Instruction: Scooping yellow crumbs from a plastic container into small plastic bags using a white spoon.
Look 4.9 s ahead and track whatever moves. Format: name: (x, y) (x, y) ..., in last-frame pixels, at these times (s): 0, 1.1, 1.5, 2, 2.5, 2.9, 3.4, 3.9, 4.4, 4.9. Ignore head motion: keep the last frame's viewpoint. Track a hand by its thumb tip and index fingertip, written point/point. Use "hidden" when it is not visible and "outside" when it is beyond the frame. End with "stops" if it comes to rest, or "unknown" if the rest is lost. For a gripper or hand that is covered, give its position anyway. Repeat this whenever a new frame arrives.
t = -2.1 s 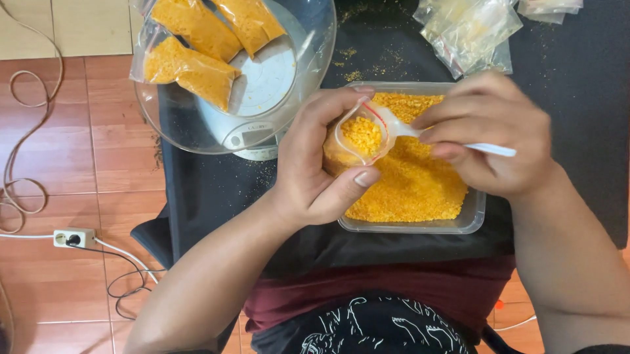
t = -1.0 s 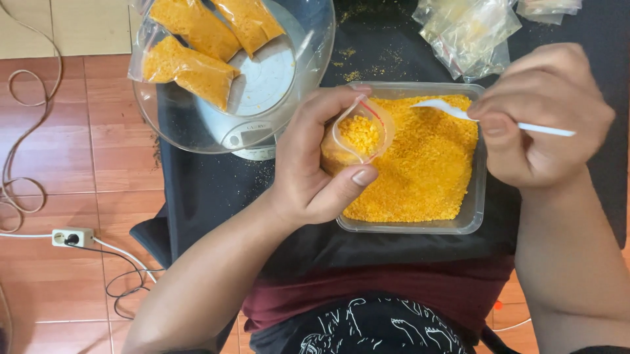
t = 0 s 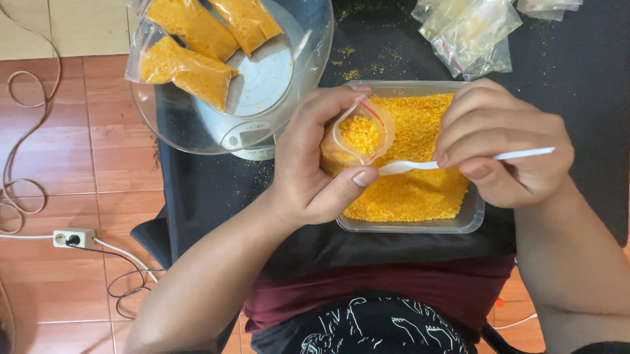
white plastic spoon: (448, 162) (459, 108) (444, 114) (476, 96) (483, 106) (456, 138) (453, 132) (476, 110) (484, 110) (444, 134)
right hand: (466, 165)/(442, 163) (477, 101)/(458, 102) (453, 112)/(437, 112) (503, 73)/(476, 87) (508, 70)/(483, 97) (450, 127)/(444, 140) (458, 127)/(442, 128) (504, 101)/(473, 107) (516, 95)/(479, 109) (455, 128)/(432, 132)

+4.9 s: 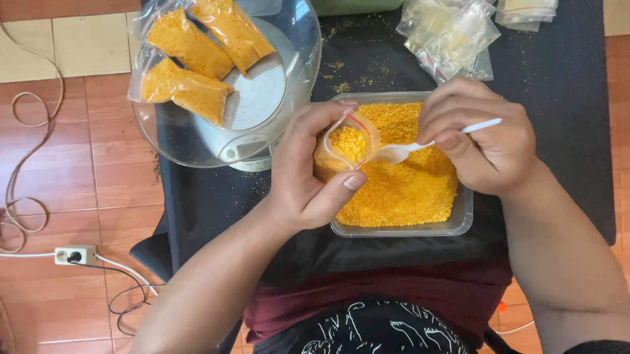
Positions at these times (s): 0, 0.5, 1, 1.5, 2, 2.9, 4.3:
white plastic spoon: (429, 143) (432, 139) (442, 129) (454, 124) (437, 128) (471, 113) (512, 108)
small open zip bag of yellow crumbs: (346, 146) (343, 147) (353, 153) (351, 142) (381, 167) (379, 166) (375, 161)
left hand: (359, 172)/(346, 112) (356, 172)/(343, 111) (364, 185)/(352, 121) (368, 168)/(350, 112) (396, 187)/(385, 136) (393, 180)/(382, 137) (393, 179)/(380, 130)
right hand: (438, 137)/(419, 141) (444, 132)/(428, 139) (450, 108)/(450, 119) (466, 105)/(468, 119) (444, 107)/(450, 125) (491, 81)/(481, 115) (586, 68)/(530, 98)

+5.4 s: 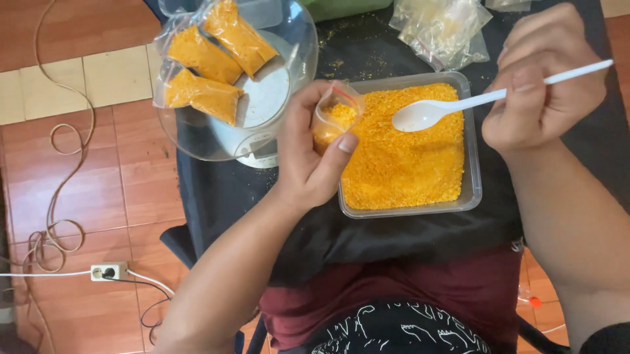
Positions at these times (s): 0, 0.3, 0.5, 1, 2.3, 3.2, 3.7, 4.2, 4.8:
white plastic spoon: (484, 98) (465, 81) (464, 84) (458, 88) (509, 110) (453, 100) (431, 115) (430, 111) (433, 108)
small open zip bag of yellow crumbs: (337, 118) (347, 131) (342, 125) (354, 122) (350, 124) (352, 123) (348, 122) stops
left hand: (348, 134)/(334, 90) (363, 151)/(350, 102) (354, 140)/(344, 96) (366, 140)/(351, 99) (364, 143)/(351, 98) (365, 143)/(354, 97) (361, 141)/(349, 94) stops
right hand: (528, 80)/(498, 94) (504, 44)/(482, 69) (503, 50)/(479, 73) (485, 53)/(458, 82) (545, 62)/(503, 110) (462, 86)/(441, 103) (434, 111)/(422, 117) (435, 99)/(423, 111) (442, 105)/(423, 107)

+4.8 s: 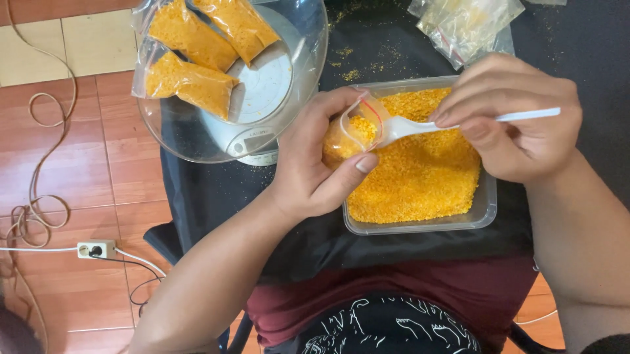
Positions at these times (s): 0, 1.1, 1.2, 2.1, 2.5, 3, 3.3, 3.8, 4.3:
white plastic spoon: (453, 124) (431, 121) (405, 127) (420, 126) (432, 141) (416, 120) (420, 119) (413, 139) (409, 125)
right hand: (465, 124)/(440, 120) (431, 131)/(418, 118) (408, 138)/(400, 126) (418, 138)/(410, 126) (404, 142)/(393, 133) (413, 125)/(405, 116) (423, 127)/(410, 115) (397, 149)/(392, 135) (403, 133)/(402, 120)

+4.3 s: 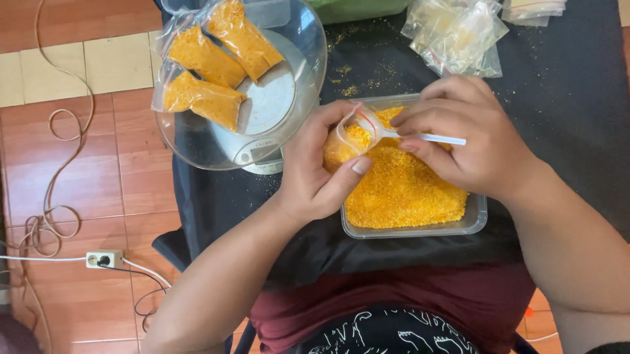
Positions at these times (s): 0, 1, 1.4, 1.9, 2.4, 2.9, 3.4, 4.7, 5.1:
white plastic spoon: (406, 136) (423, 133) (421, 145) (418, 145) (415, 141) stops
right hand: (400, 143)/(399, 131) (417, 141)/(414, 132) (402, 149)/(400, 145) (399, 149)/(392, 139) (403, 144)/(398, 134) (401, 146)/(396, 136) (409, 137)/(404, 134) (412, 151)/(399, 137) (413, 142)/(400, 136)

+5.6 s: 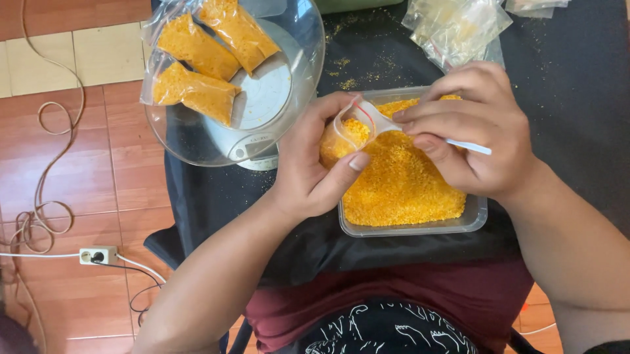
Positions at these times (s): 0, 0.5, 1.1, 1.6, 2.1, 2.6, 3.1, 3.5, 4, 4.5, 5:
white plastic spoon: (418, 133) (420, 136) (426, 139) (422, 133) (424, 133) (430, 125) (437, 130) (424, 132) (420, 131) (419, 136) (425, 147)
small open zip bag of yellow crumbs: (348, 133) (351, 134) (357, 133) (358, 136) (358, 134) (361, 138) (350, 135) (347, 131) (345, 126) (350, 127) (354, 129)
left hand: (361, 154)/(352, 101) (363, 155)/(357, 100) (370, 155)/(363, 105) (372, 157)/(365, 106) (372, 156)/(363, 106) (374, 163)/(368, 107) (366, 155)/(363, 102) (363, 152)/(358, 102) (359, 143)/(355, 97) (361, 148)/(356, 97) (364, 152)/(359, 101)
right hand: (416, 139)/(404, 127) (414, 143)/(400, 131) (409, 140)/(400, 135) (421, 135)/(407, 127) (425, 139)/(412, 130) (429, 131)/(417, 122) (447, 131)/(429, 122) (419, 137)/(413, 130) (417, 138)/(409, 126) (413, 144)/(404, 132) (396, 146)/(385, 130)

